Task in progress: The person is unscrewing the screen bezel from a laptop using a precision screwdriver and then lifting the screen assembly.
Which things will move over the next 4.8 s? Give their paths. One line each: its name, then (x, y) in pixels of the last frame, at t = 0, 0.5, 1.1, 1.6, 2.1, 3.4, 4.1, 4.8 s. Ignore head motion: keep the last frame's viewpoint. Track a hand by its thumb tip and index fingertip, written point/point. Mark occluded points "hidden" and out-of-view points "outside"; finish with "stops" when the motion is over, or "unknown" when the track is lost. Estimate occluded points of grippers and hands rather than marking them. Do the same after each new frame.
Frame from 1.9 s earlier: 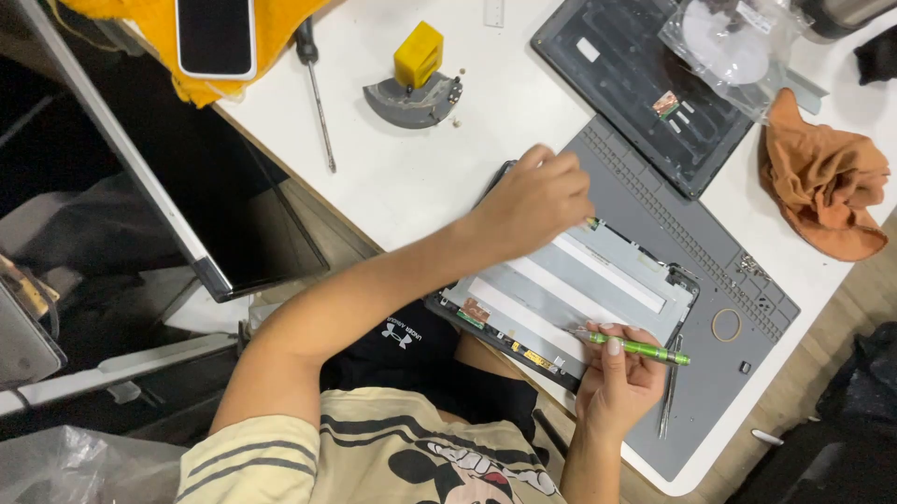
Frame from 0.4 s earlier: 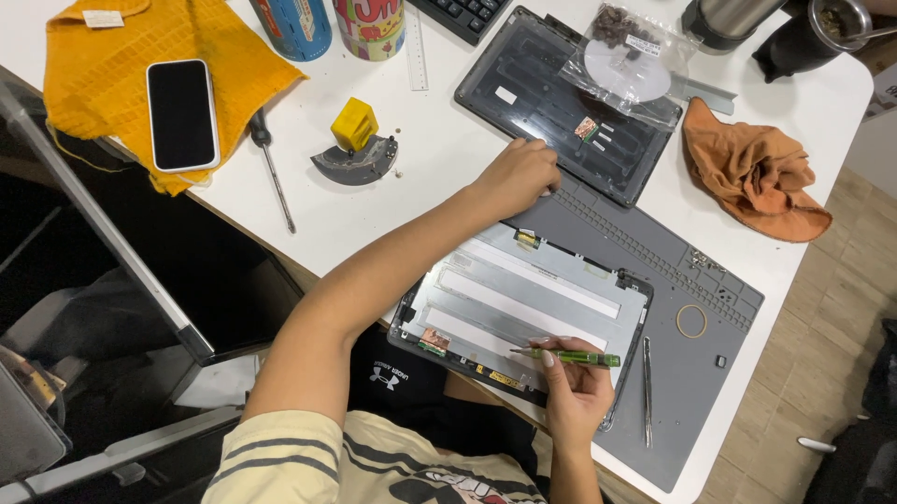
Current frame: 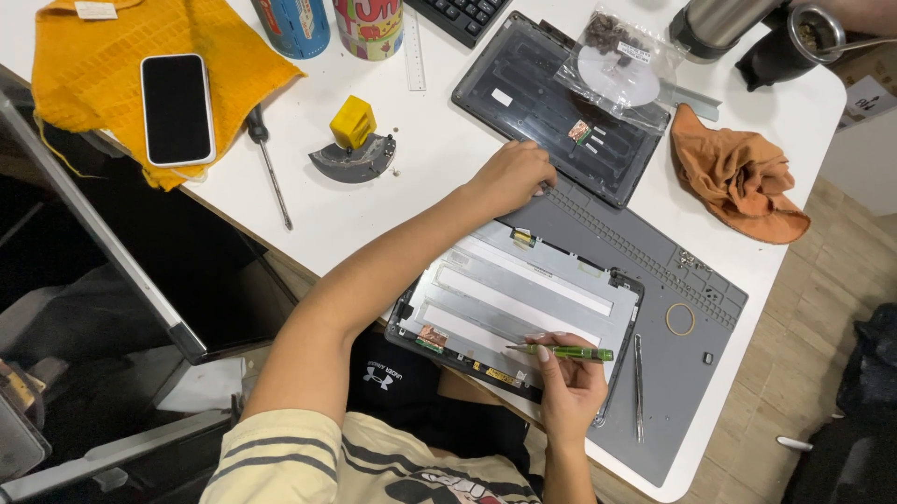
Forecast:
green precision screwdriver: (563, 351) (569, 352) (461, 334) (446, 329) (442, 332) hidden hidden hidden
left hand: (539, 192)/(551, 189) (504, 210)/(518, 206) (399, 346)/(380, 313) (394, 341)/(380, 313) (393, 340)/(380, 316) (402, 323)/(403, 323) (374, 347)/(389, 338) (383, 348)/(395, 349)
right hand: (543, 351)/(555, 340) (548, 349)/(562, 340) (434, 334)/(455, 324) (419, 326)/(438, 321) (415, 328)/(435, 325) (465, 322)/(461, 321) (478, 308)/(475, 309) (427, 339)/(424, 339)

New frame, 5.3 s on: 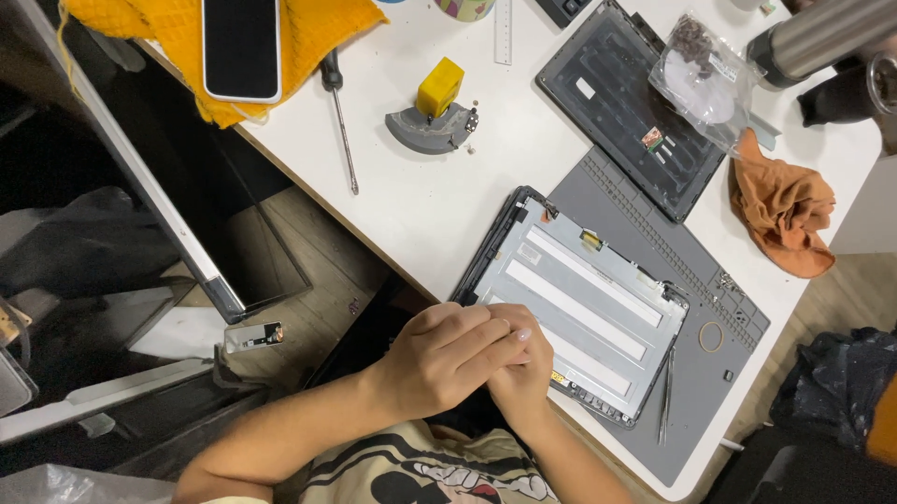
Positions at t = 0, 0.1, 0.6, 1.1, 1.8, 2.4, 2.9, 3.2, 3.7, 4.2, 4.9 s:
left hand: (505, 345)/(520, 336) (506, 343)/(525, 339) (524, 349)/(531, 340) (534, 343)/(530, 347) (512, 331)/(517, 328) (522, 347)/(523, 353) (524, 340)/(532, 341) (528, 343)/(551, 335) (537, 330)/(553, 322) (538, 316)/(522, 322) (537, 325)/(518, 318)
right hand: (481, 331)/(481, 322) (488, 330)/(483, 331) (488, 341)/(488, 348) (484, 333)/(488, 330) (527, 378)/(548, 372) (474, 331)/(479, 321) (499, 332)/(490, 333) (511, 346)/(486, 341) (514, 331)/(508, 340) (509, 315)/(520, 317) (496, 320)/(498, 320)

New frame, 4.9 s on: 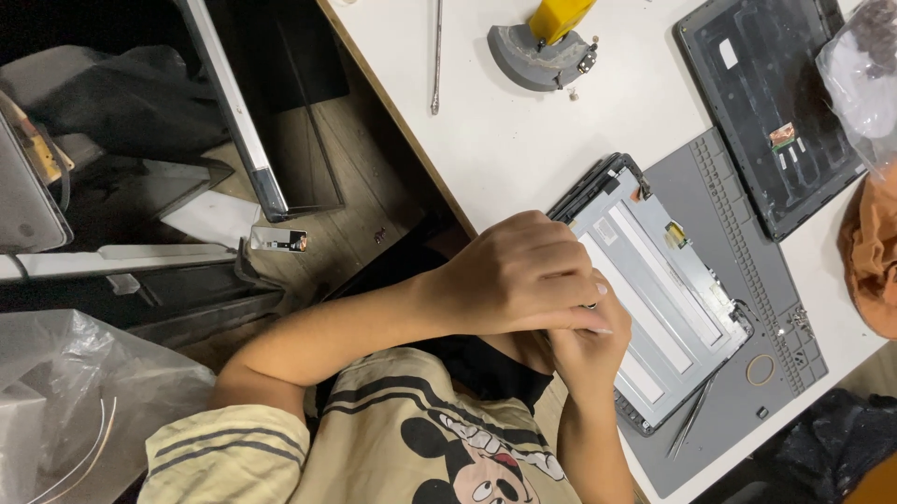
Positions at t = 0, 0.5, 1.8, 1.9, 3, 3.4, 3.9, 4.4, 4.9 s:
green precision screwdriver: hidden hidden (615, 300) (620, 304) (692, 397) (691, 398) (687, 395) (746, 452) (750, 482)
left hand: (608, 311)/(590, 298) (606, 323)/(589, 308) (545, 309)/(556, 283) (558, 307)/(564, 295) (699, 169)/(704, 178) (694, 183)/(708, 181) (709, 167)/(721, 175) (720, 225)/(733, 232) (606, 389)/(673, 333)
right hand: (545, 290)/(547, 291) (543, 294)/(555, 296) (602, 300)/(607, 285) (611, 303)/(614, 289) (675, 384)/(683, 382) (671, 384)/(680, 383) (669, 382)/(675, 380) (737, 445)/(738, 437) (756, 484)/(731, 468)

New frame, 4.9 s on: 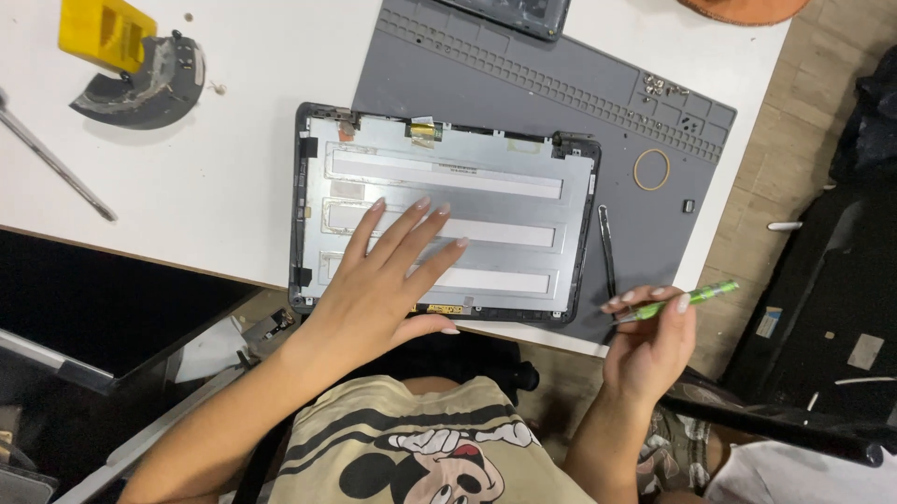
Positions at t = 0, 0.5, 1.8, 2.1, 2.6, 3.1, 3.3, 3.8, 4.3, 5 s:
green precision screwdriver: (676, 302) (629, 305) (605, 270) (602, 264) (621, 271) (634, 291) (637, 296) (658, 320) (640, 304) (634, 221)
laptop screen assembly with silver back: (444, 217) (450, 213) (455, 217) (455, 218) (454, 228) stops
left hand: (457, 329)/(461, 242) (390, 315)/(302, 223) (381, 321)/(305, 254) (384, 320)/(289, 252) (386, 322)/(300, 251) (372, 319)/(310, 246) (377, 320)/(318, 265) (387, 333)/(309, 292) (385, 331)/(313, 298) (373, 322)/(313, 287)
right hand: (681, 301)/(654, 299) (627, 309)/(603, 322) (603, 261)/(587, 274) (595, 253)/(585, 264) (629, 265)/(596, 282) (643, 287)/(607, 303) (646, 294)/(611, 309) (668, 312)/(632, 323) (590, 298)/(613, 325) (636, 207)/(600, 226)

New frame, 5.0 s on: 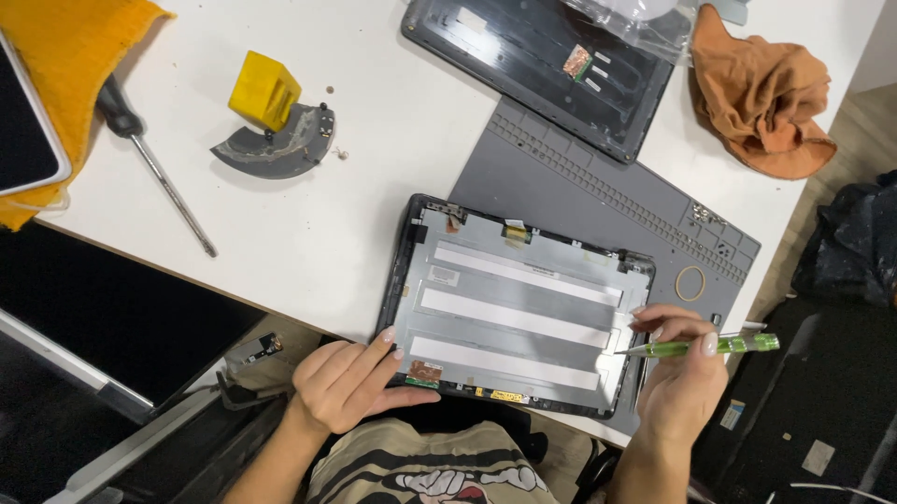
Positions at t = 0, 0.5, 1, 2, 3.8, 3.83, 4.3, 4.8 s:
green precision screwdriver: (701, 346) (608, 202) (508, 163) (472, 162) hidden hidden hidden hidden
left hand: (443, 396)/(398, 355) (413, 398)/(399, 335) (416, 260)/(408, 218) (426, 254)/(391, 208) (439, 160)/(444, 166) (439, 155)/(439, 165) (409, 142)/(411, 179) (410, 151)/(421, 188)
right hand: (708, 336)/(665, 341) (579, 209)/(575, 204) (488, 169)/(479, 172) (438, 179)/(445, 185) (521, 119)/(521, 110) (530, 131)/(523, 118) (510, 169)/(548, 180) (444, 164)/(507, 132)

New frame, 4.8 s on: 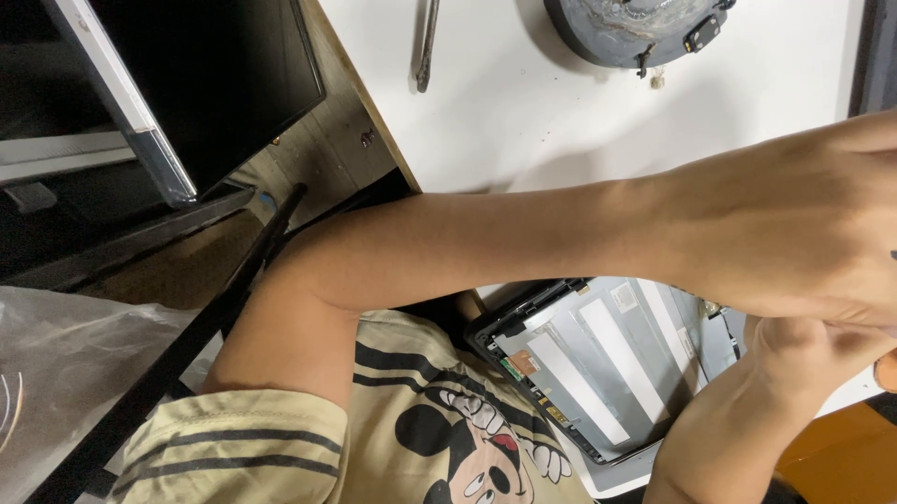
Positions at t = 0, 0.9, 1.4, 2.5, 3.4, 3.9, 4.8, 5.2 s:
left hand: (864, 253)/(822, 304) (875, 201)/(817, 257) (872, 218)/(819, 255) (858, 215)/(815, 264) outside/(840, 272) (887, 241)/(827, 274) (879, 225)/(856, 280) (872, 218)/(860, 276)
right hand: (867, 293)/outside (760, 217)/(780, 254) (753, 252)/(778, 240) (767, 251)/(777, 256) (774, 252)/(786, 267) (781, 265)/(789, 289) (780, 243)/(824, 275) (765, 241)/(825, 247)

